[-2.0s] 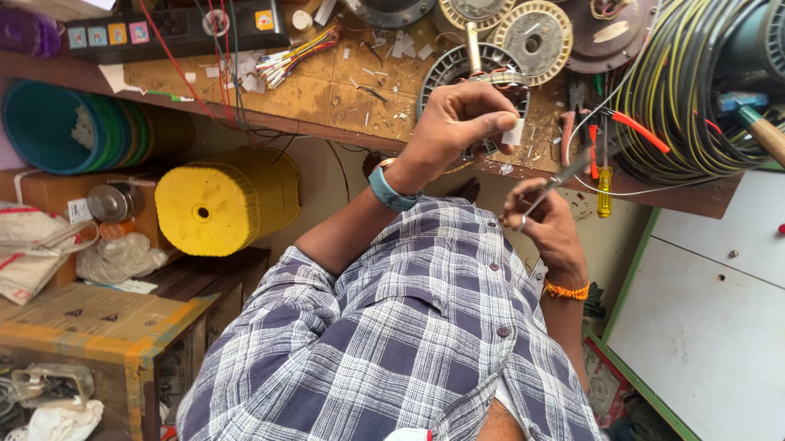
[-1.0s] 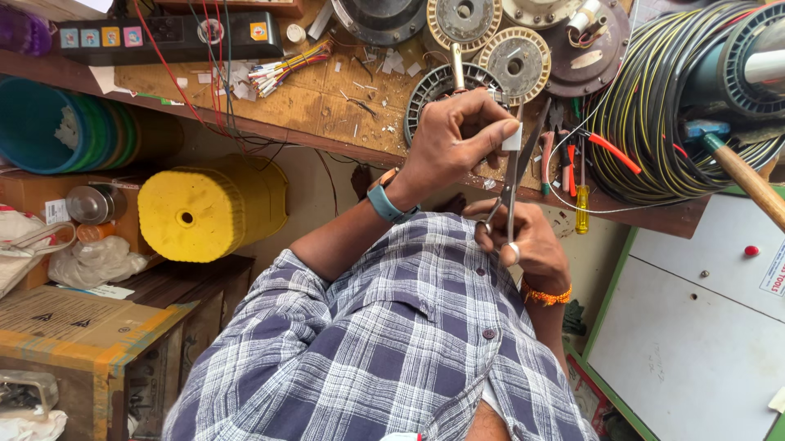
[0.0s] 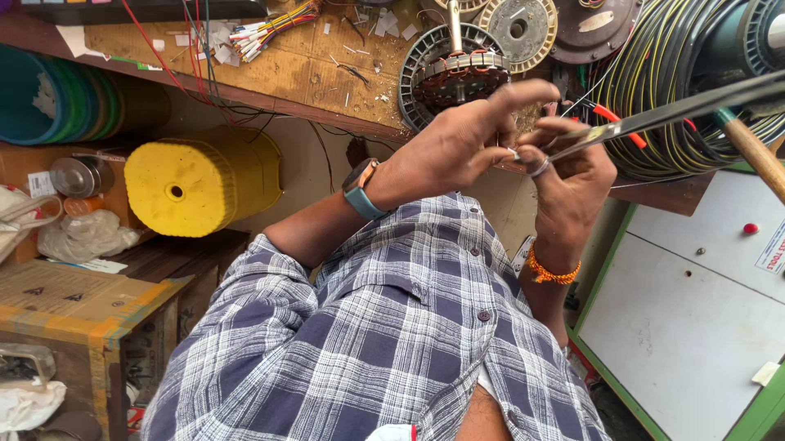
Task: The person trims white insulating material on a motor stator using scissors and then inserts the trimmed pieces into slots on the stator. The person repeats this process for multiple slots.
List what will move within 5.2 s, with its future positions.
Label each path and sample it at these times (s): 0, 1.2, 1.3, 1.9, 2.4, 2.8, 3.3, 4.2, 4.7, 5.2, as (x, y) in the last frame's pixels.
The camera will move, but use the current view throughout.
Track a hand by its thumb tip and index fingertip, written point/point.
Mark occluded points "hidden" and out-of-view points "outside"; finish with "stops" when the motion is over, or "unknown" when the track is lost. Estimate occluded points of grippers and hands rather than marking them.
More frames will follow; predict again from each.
steel scissors: (619, 129) (533, 142) (514, 145) (504, 155) (502, 152) (635, 151) (644, 141) (506, 146) (511, 144) (491, 157)
small white insulating paper piece: (513, 154) (528, 111) (516, 104) (503, 103) (500, 105) (520, 106) (540, 137) (514, 100) (490, 87) (475, 132)
left hand: (519, 163)/(546, 93) (523, 106)/(528, 93) (520, 95)/(525, 85) (504, 87)/(501, 82) (501, 92)/(496, 95) (511, 95)/(512, 90) (533, 138)/(541, 123) (509, 91)/(510, 92) (483, 97)/(495, 66) (466, 130)/(466, 127)
right hand: (522, 147)/(543, 123) (491, 198)/(486, 150) (486, 220)/(473, 166) (489, 227)/(476, 179) (490, 224)/(486, 193) (547, 192)/(547, 158) (541, 135)/(564, 117) (485, 214)/(481, 176) (495, 200)/(506, 178) (516, 134)/(514, 118)

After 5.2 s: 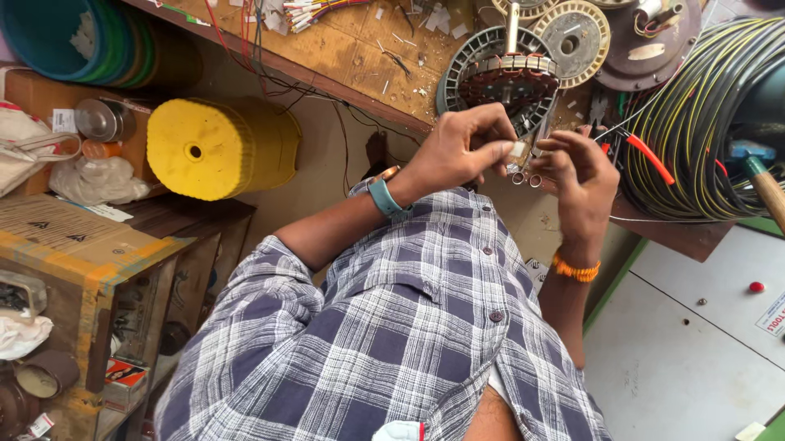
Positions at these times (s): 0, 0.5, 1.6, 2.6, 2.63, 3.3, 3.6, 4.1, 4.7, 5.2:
small white insulating paper piece: (516, 149) (531, 153) (546, 124) (567, 131) (568, 130) (558, 131) (552, 148) (558, 152) (557, 150) (542, 191)
left hand: (508, 146)/(508, 144) (524, 152)/(525, 150) (532, 137)/(541, 118) (556, 144)/(563, 120) (559, 141)/(567, 121) (544, 142)/(553, 128) (550, 152)/(551, 140) (550, 158)/(550, 149) (550, 159)/(552, 151) (528, 204)/(530, 185)
right hand: (552, 158)/(552, 143) (532, 158)/(540, 156) (549, 130)/(549, 125) (576, 126)/(575, 124) (578, 128)/(577, 125) (559, 130)/(570, 128) (544, 150)/(565, 153) (557, 151)/(575, 150) (554, 148)/(563, 145) (548, 191)/(547, 187)

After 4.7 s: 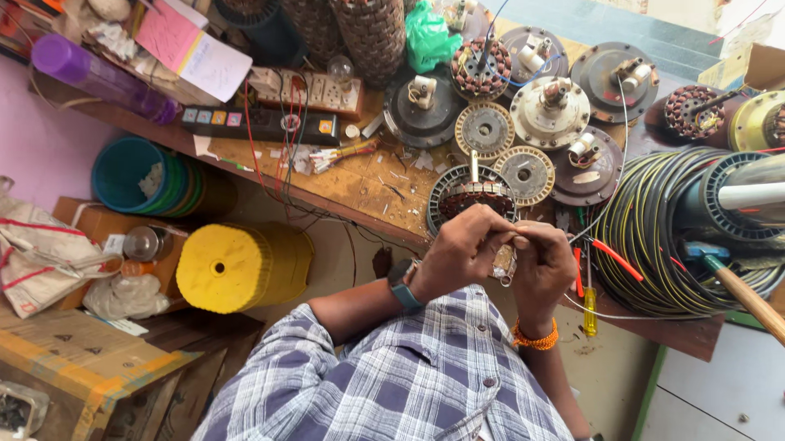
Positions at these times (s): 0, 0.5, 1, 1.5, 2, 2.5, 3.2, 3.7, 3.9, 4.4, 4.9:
small white insulating paper piece: (514, 232) (510, 263) (508, 201) (501, 202) (489, 200) (485, 201) stops
left hand: (507, 236)/(506, 230) (499, 272)/(497, 257) (479, 217)/(486, 182) (486, 211)/(492, 181) (483, 210)/(489, 185) (483, 206)/(486, 190) (481, 216)/(483, 191) (482, 205)/(473, 177) (480, 201)/(472, 179) stops
right hand: (514, 232)/(520, 229) (516, 264)/(517, 263) (514, 199)/(517, 195) (507, 202)/(508, 202) (496, 202)/(497, 198) (491, 204)/(495, 202) (489, 201)/(482, 198) (485, 202)/(494, 181) (484, 198)/(493, 179) stops

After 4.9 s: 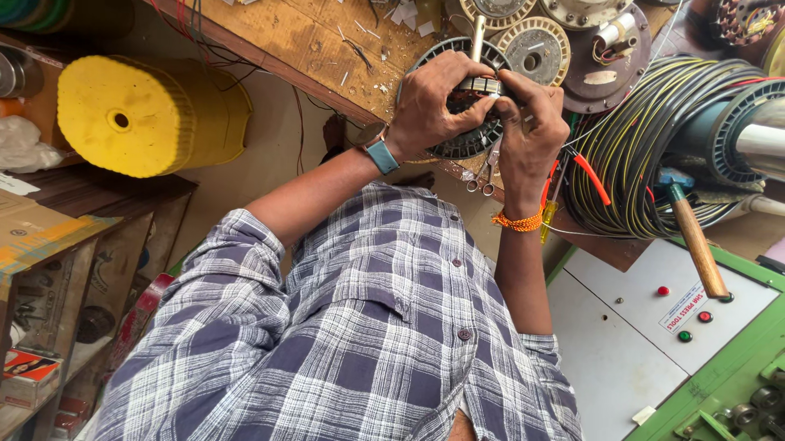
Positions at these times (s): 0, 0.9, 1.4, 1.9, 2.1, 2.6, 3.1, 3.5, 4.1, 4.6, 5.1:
steel scissors: (488, 163) (488, 163) (488, 163) (488, 163) (488, 163) (488, 163) (488, 163) (488, 163) (488, 163) (523, 158) (595, 147)
small white insulating paper piece: hidden hidden hidden hidden hidden hidden hidden hidden hidden (429, 36) (494, 127)
copper-wound motor stator with shaft: (473, 88) (474, 121) (478, 122) (479, 127) (478, 132) (467, 118) (482, 72) stops
left hand: (489, 100)/(484, 72) (492, 137)/(488, 103) (520, 120)/(540, 101) (508, 93)/(522, 70) (515, 52)/(516, 40) (401, 15)/(400, 11) (411, 13)/outside (428, 32)/(428, 27) (385, 101)/(381, 93) (420, 45)/(430, 27) (486, 120)/(493, 115)
right hand: (493, 97)/(507, 71) (491, 133)/(503, 110) (498, 132)/(509, 122) (497, 143)/(508, 121) (502, 146)/(513, 123) (495, 140)/(510, 116) (546, 169)/(542, 159) (540, 174)/(538, 164) (489, 165)/(506, 151) (513, 176)/(522, 161) (495, 132)/(515, 111)

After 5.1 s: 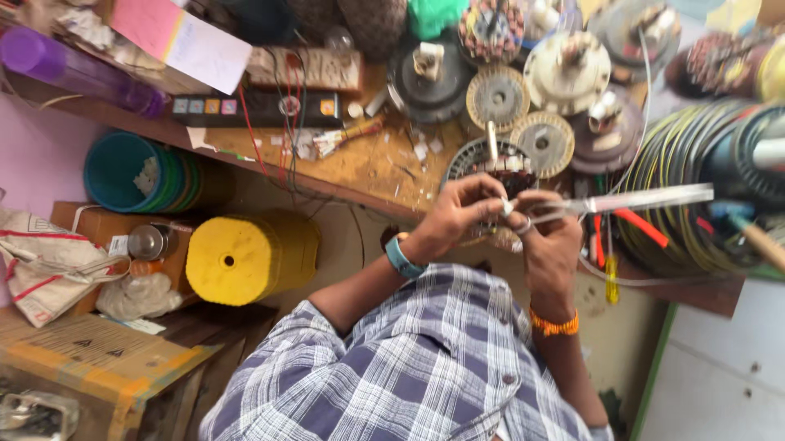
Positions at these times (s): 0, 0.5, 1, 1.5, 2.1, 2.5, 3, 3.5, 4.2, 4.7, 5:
steel scissors: (589, 206) (550, 227) (551, 200) (511, 220) (528, 225) (581, 204) (578, 226) (628, 233) (517, 215) (528, 224) (596, 204)
small white insulating paper piece: (507, 207) (515, 223) (517, 191) (504, 185) (486, 163) (516, 224) (534, 246) (524, 220) (512, 185) (509, 179) (514, 170)
left hand: (500, 203)/(504, 200) (510, 222)/(516, 210) (509, 189)/(517, 171) (502, 179)/(501, 180) (483, 156)/(488, 157) (521, 238)/(547, 191) (524, 239)/(526, 225) (531, 228)/(544, 215) (511, 176)/(514, 176) (508, 171)/(512, 169) (509, 176)/(506, 172)
right hand: (508, 210)/(519, 193) (508, 221)/(522, 216) (507, 240)/(508, 211) (494, 281)/(484, 253) (510, 270)/(502, 255) (518, 226)/(528, 202) (520, 240)/(529, 227) (541, 225)/(562, 221) (501, 281)/(488, 246) (504, 277)/(508, 265) (538, 235)/(545, 204)

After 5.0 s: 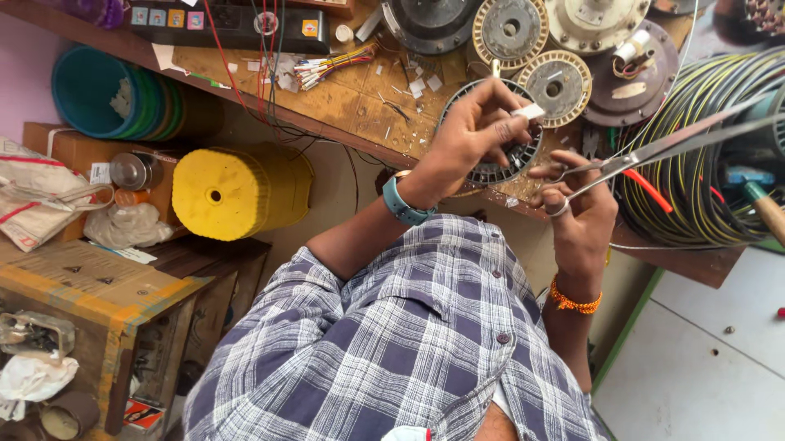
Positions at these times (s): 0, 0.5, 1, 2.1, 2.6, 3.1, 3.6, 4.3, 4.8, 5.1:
steel scissors: (629, 160) (521, 169) (514, 173) (560, 149) stops
small white insulating paper piece: (529, 111) (525, 127) (517, 129) (493, 182) (507, 178) (517, 156) (533, 149) (532, 160) (536, 178) (517, 169)
left hand: (522, 118)/(519, 113) (520, 122)/(523, 109) (513, 123)/(516, 118) (485, 174)/(493, 171) (499, 175)/(502, 171) (512, 156)/(510, 154) (523, 156)/(525, 139) (524, 164)/(523, 154) (527, 180)/(528, 173) (513, 169)/(514, 159)
right hand: (547, 191)/(558, 155) (491, 241)/(492, 199) (492, 246)/(491, 210) (544, 181)/(550, 168) (506, 181)/(513, 174) (521, 155)/(525, 151) (534, 147)/(541, 149) (531, 160)/(539, 156) (526, 182)/(544, 179) (525, 171)/(527, 162)

